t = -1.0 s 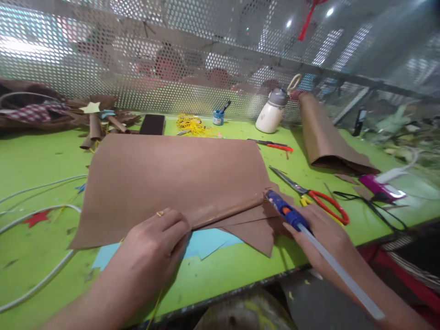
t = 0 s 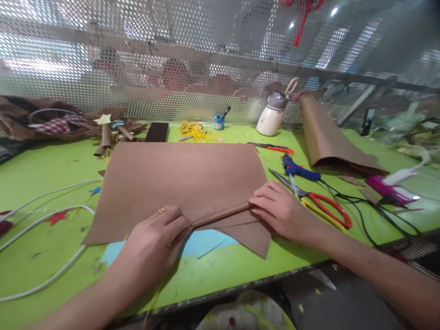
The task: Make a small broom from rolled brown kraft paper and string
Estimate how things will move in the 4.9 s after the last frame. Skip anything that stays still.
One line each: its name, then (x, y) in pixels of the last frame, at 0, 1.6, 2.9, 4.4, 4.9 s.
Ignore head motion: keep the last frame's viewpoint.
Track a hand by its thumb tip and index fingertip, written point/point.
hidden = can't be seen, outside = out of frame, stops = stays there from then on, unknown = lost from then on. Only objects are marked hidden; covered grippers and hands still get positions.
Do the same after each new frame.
rolled kraft paper broom: (199, 221) (200, 217) (202, 213) stops
left hand: (190, 229)/(187, 237) (184, 222)/(183, 230) (191, 222)/(199, 217) (187, 224)/(195, 223) (192, 219)/(190, 225)
right hand: (257, 210)/(251, 207) (239, 223)/(234, 208) (240, 224)/(233, 206) (241, 233)/(240, 198) (219, 258)/(210, 216)

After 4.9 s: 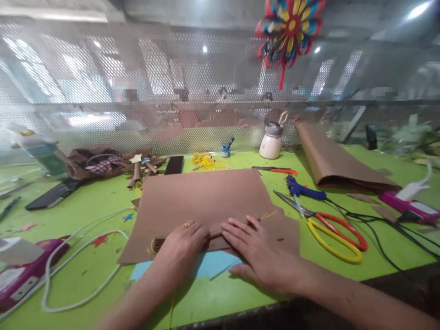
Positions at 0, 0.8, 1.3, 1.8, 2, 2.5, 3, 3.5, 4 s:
rolled kraft paper broom: (212, 233) (206, 236) (207, 237) (207, 238) (208, 237) (207, 239) (213, 238) (208, 224) (200, 216)
yellow string: (172, 307) (264, 216) (264, 217) (145, 252) (146, 251) (144, 254) (175, 299) (177, 295) (170, 289)
left hand: (206, 239)/(205, 245) (195, 241)/(199, 239) (195, 242)/(199, 246) (194, 246)/(199, 248) (194, 245)/(199, 246) (196, 245)/(199, 246) (201, 240)/(205, 237) (198, 228)/(204, 226) (186, 216)/(200, 206)
right hand: (231, 276)/(221, 236) (221, 246)/(214, 236) (220, 252)/(217, 235) (246, 240)/(240, 221) (231, 239)/(227, 227) (220, 239)/(220, 237) (236, 233)/(235, 230) (237, 224)/(232, 224) (248, 222)/(247, 222)

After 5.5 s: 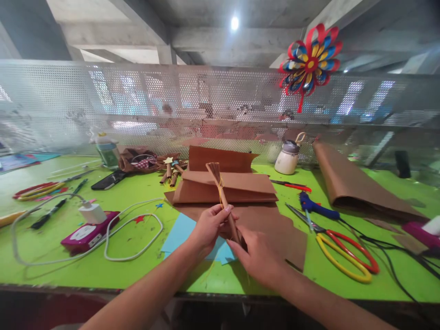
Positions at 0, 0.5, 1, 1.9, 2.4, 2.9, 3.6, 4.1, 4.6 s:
rolled kraft paper broom: (226, 206) (231, 224) (228, 216) (226, 214) (229, 214) (233, 214) (231, 217) (231, 215) (229, 213)
yellow string: (221, 191) (232, 196) (238, 194) (242, 199) (242, 199) (247, 198) (248, 196) (246, 198) (250, 187)
left hand: (234, 208)/(234, 210) (239, 215)/(239, 216) (240, 214)/(231, 198) (232, 208)/(235, 210) (236, 208)/(238, 212) (237, 211)/(240, 215) (236, 211)/(239, 217) (236, 210)/(239, 212) (235, 211)/(236, 210)
right hand: (231, 242)/(230, 235) (247, 201)/(245, 198) (247, 191)/(246, 188) (247, 200)/(246, 205) (241, 207)/(239, 214) (246, 203)/(244, 207) (251, 199)/(251, 202) (248, 201)/(246, 199) (269, 168)/(265, 171)

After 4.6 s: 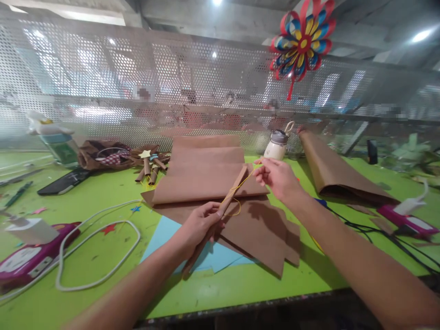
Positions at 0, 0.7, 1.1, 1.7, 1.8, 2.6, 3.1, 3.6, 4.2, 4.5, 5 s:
rolled kraft paper broom: (219, 214) (205, 209) (206, 212) (218, 216) (224, 218) (216, 206) (216, 205) (221, 211) (212, 204) (208, 197) (193, 190)
yellow string: (242, 183) (220, 188) (224, 206) (237, 182) (242, 188) (243, 154) (250, 195) (254, 199) (256, 151) (259, 146) (236, 153)
left hand: (227, 213)/(227, 210) (212, 200)/(213, 201) (206, 199)/(216, 198) (222, 209)/(229, 213) (224, 214)/(233, 219) (218, 205)/(220, 206) (219, 204)/(221, 205) (225, 213)/(227, 213) (214, 201)/(219, 202) (209, 200)/(216, 195) (195, 189)/(202, 182)
right hand: (262, 161)/(258, 165) (277, 172)/(278, 164) (230, 203)/(228, 206) (230, 204)/(222, 199) (233, 196)/(226, 200) (285, 174)/(277, 176) outside/(339, 189) (249, 159)/(248, 165) (278, 147)/(274, 147) (276, 156)/(273, 151) (249, 174)/(249, 184)

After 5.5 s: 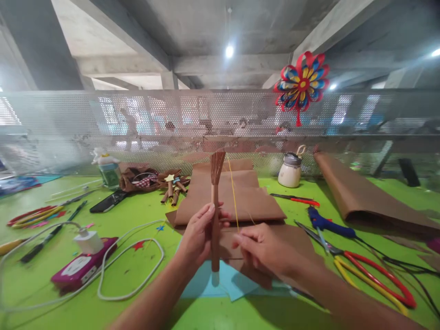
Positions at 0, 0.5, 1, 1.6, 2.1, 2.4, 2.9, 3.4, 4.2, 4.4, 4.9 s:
rolled kraft paper broom: (215, 213) (221, 211) (235, 221) (254, 235) (258, 227) (257, 225) (264, 232) (257, 264) outside outside (242, 274)
yellow string: (235, 206) (236, 186) (262, 208) (228, 197) (212, 207) (229, 200) (249, 205) (251, 274) (283, 283) (276, 272) (311, 267)
left hand: (217, 208)/(223, 205) (224, 213)/(230, 208) (227, 222)/(233, 210) (227, 198)/(231, 165) (229, 220)/(241, 213) (248, 238)/(249, 222) (268, 276)/(270, 246) (270, 286)/(291, 254) outside outside (242, 271)/(234, 278)
right hand: (235, 235)/(238, 256) (237, 227)/(233, 230) (230, 220)/(225, 227) (258, 242)/(246, 262) (262, 237)/(254, 238) (254, 227)/(244, 237) (261, 230)/(254, 243) (255, 265)/(260, 290) outside outside (296, 235)/(295, 235)

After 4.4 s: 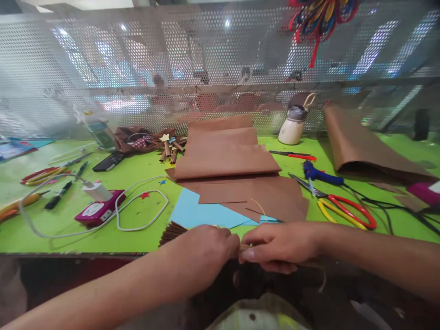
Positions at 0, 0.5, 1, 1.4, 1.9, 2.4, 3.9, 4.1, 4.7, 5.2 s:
rolled kraft paper broom: (235, 251) (232, 212) (229, 222) (230, 220) (229, 219) (222, 202) (195, 94) (184, 96) (224, 167) (223, 174)
yellow string: (260, 208) (291, 205) (248, 217) (253, 213) (253, 213) (261, 204) (232, 123) (215, 125) (236, 183) (235, 189)
small kraft paper rectangle: (223, 193) (223, 193) (219, 191) (223, 174) (231, 168) (249, 151) (265, 155) (245, 186) (238, 185) (248, 185)
left hand: (224, 256)/(226, 260) (231, 210)/(225, 215) (222, 229)/(223, 230) (224, 222)/(222, 226) (227, 219)/(222, 225) (222, 202)/(216, 209) (201, 96)/(195, 106) (193, 101)/(189, 107) (228, 170)/(223, 177) (227, 178)/(223, 184)
right hand: (242, 255)/(251, 269) (282, 183)/(282, 183) (235, 200)/(237, 204) (231, 184)/(237, 195) (240, 165)/(239, 162) (255, 159)/(255, 155) (281, 166)/(276, 163) (260, 196)/(255, 199) (254, 191)/(249, 190) (306, 201)/(286, 197)

